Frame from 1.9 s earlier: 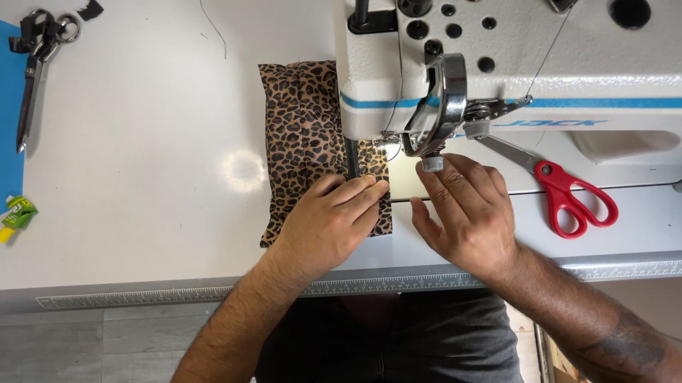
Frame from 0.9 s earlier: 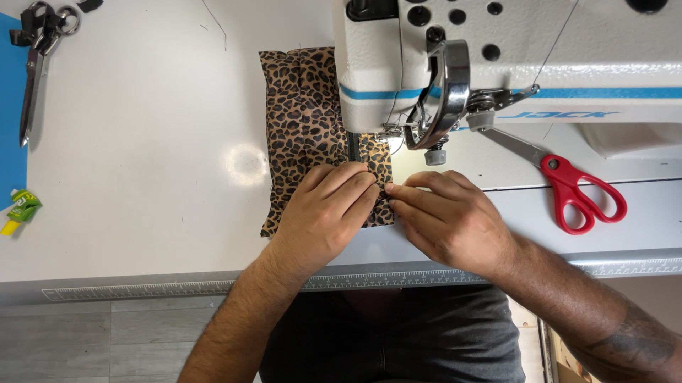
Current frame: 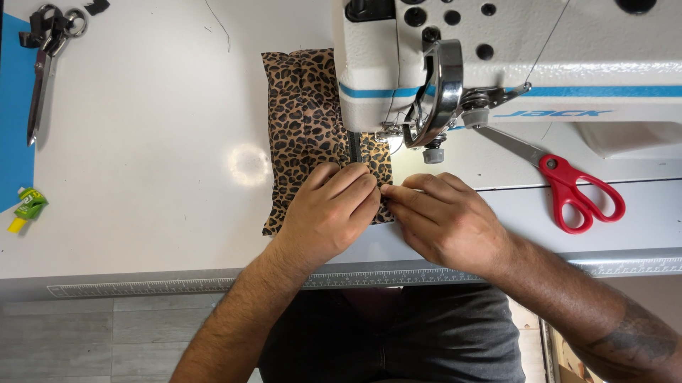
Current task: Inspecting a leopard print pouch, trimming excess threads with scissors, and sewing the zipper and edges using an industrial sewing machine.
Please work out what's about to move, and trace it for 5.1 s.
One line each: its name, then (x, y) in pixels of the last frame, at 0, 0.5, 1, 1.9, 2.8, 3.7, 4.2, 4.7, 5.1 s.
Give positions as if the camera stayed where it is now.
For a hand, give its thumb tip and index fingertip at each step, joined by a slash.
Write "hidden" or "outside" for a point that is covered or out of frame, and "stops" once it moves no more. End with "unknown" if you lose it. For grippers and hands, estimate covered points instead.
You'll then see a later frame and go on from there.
leopard print zipper pouch: (324, 140) (323, 141) (325, 123) (319, 103) (324, 101) (320, 89) stops
left hand: (378, 185)/(375, 194) (376, 184)/(374, 193) (371, 168)/(371, 179) (371, 144)/(367, 152) (369, 145)/(369, 150) (367, 145)/(364, 144) (367, 143)/(365, 141) (365, 138)/(362, 140) (365, 137)/(356, 144)
right hand: (396, 210)/(388, 205) (394, 213)/(383, 197) (393, 209)/(381, 181) (392, 207)/(381, 180) (395, 211)/(377, 177) (393, 212)/(383, 173) (392, 211)/(387, 172) (393, 212)/(389, 169) (398, 205)/(396, 170)

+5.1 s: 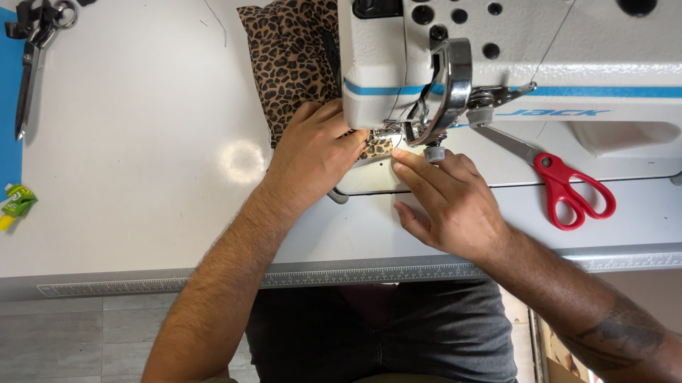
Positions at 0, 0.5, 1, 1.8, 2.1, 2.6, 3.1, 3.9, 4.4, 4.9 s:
leopard print zipper pouch: (317, 80) (323, 87) (332, 202) (326, 192) (323, 192) (322, 193) (321, 195) (318, 189) (318, 182) (322, 180)
left hand: (363, 133)/(354, 140) (358, 112)/(355, 101) (353, 160)/(337, 152) (363, 134)/(350, 147) (360, 132)/(352, 143) (358, 131)/(354, 138) (361, 130)/(354, 140) (359, 126)/(352, 132) (356, 142)/(341, 145) (382, 206)/(387, 205)
right hand: (396, 201)/(394, 167) (404, 197)/(399, 176) (406, 187)/(401, 164) (397, 199)/(382, 171) (398, 202)/(376, 173) (399, 203)/(379, 169) (402, 201)/(377, 171) (401, 194)/(379, 165) (402, 194)/(380, 162) (409, 199)/(404, 190)

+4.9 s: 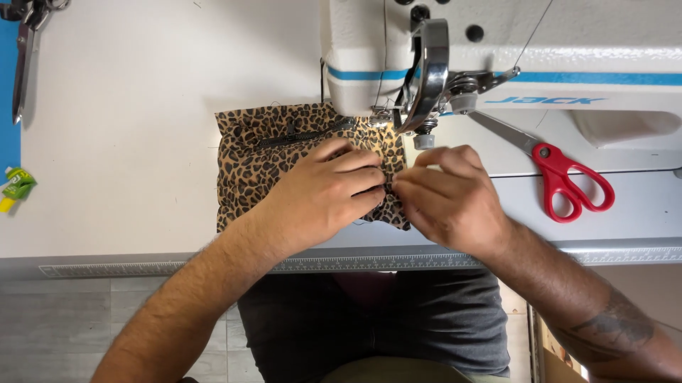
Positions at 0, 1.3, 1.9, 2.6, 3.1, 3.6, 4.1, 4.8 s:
leopard print zipper pouch: (311, 167) (309, 162) (309, 162) (307, 162) (306, 159) (304, 142) (304, 142) (306, 126)
left hand: (372, 194)/(376, 193) (374, 185)/(367, 194) (367, 183)/(360, 196) (371, 187)/(365, 197) (369, 186)/(363, 193) (362, 170)/(364, 176) (367, 171)/(361, 177) (365, 153)/(365, 160)
right hand: (398, 188)/(393, 178) (388, 193)/(371, 157) (393, 192)/(384, 161) (389, 193)/(376, 159) (388, 191)/(374, 154) (392, 181)/(383, 155) (388, 192)/(378, 162) (406, 184)/(395, 166)

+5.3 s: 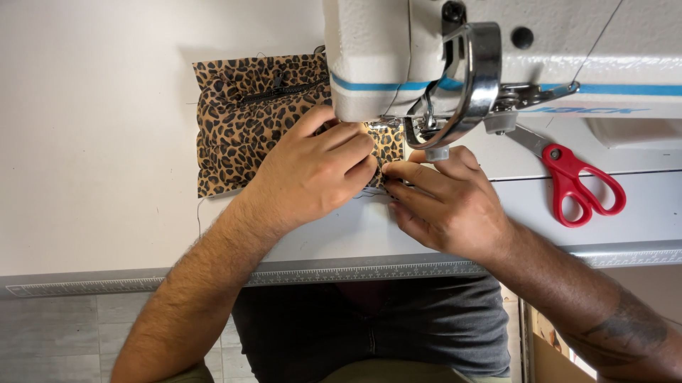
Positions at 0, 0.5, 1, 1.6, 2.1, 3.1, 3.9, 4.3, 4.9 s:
leopard print zipper pouch: (296, 123) (300, 131) (299, 131) (298, 108) (296, 105) (300, 107) (293, 100) stops
left hand: (363, 148)/(358, 160) (367, 154)/(353, 170) (364, 162)/(359, 166) (354, 135)/(349, 145) (341, 119)/(346, 139) (348, 143)/(348, 149) (340, 140)/(353, 136) (338, 143)/(354, 135) (339, 137)/(354, 129)
right hand: (393, 198)/(390, 186) (392, 206)/(389, 193) (390, 206)/(390, 191) (387, 200)/(389, 175) (386, 204)/(379, 172) (385, 206)/(376, 173) (383, 202)/(384, 166) (384, 201)/(389, 164) (412, 186)/(421, 156)

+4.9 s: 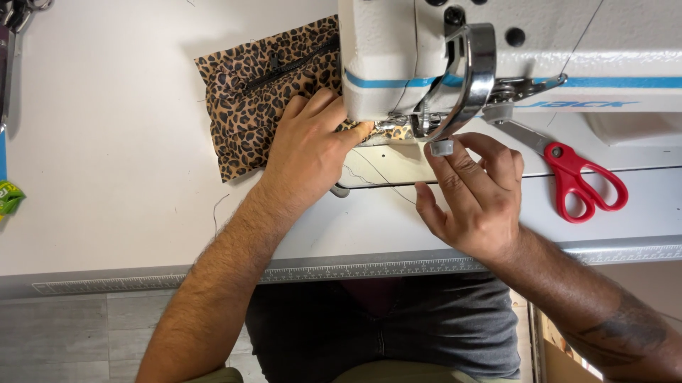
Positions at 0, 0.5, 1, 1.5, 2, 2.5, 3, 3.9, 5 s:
leopard print zipper pouch: (303, 90) (302, 84) (304, 86) (303, 84) (303, 84) (302, 81) (283, 95) (356, 206) (355, 201)
left hand: (348, 131)/(363, 122) (352, 124)/(367, 116) (352, 127)/(365, 123) (354, 125)/(368, 119) (354, 122)/(367, 118) (352, 123)/(366, 116) (326, 140)/(335, 121) (440, 299)/(439, 296) (363, 117)/(348, 136)
right hand: (421, 178)/(430, 149) (420, 177)/(430, 146) (416, 178)/(431, 145) (422, 178)/(434, 148) (431, 181)/(443, 152) (442, 175)/(458, 144) (466, 173)/(461, 173) (435, 179)/(428, 172) (401, 210)/(390, 201)

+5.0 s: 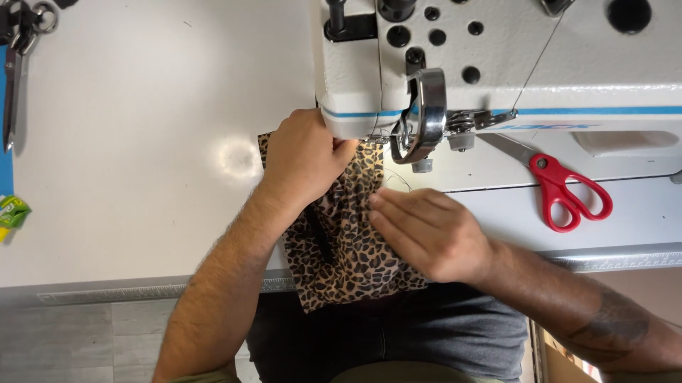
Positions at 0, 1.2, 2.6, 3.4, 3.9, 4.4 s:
leopard print zipper pouch: (341, 216) (337, 218) (334, 217) (333, 215) (328, 216) (329, 207)
left hand: (350, 133)/(336, 153) (361, 144)/(343, 150) (350, 134)/(337, 149) (358, 130)/(343, 147) (362, 196)/(364, 190) (346, 201)/(359, 192)
right hand: (383, 227)/(373, 217) (390, 245)/(387, 222) (381, 238)/(376, 228) (373, 232)/(360, 216) (373, 240)/(357, 222) (382, 232)/(384, 188)

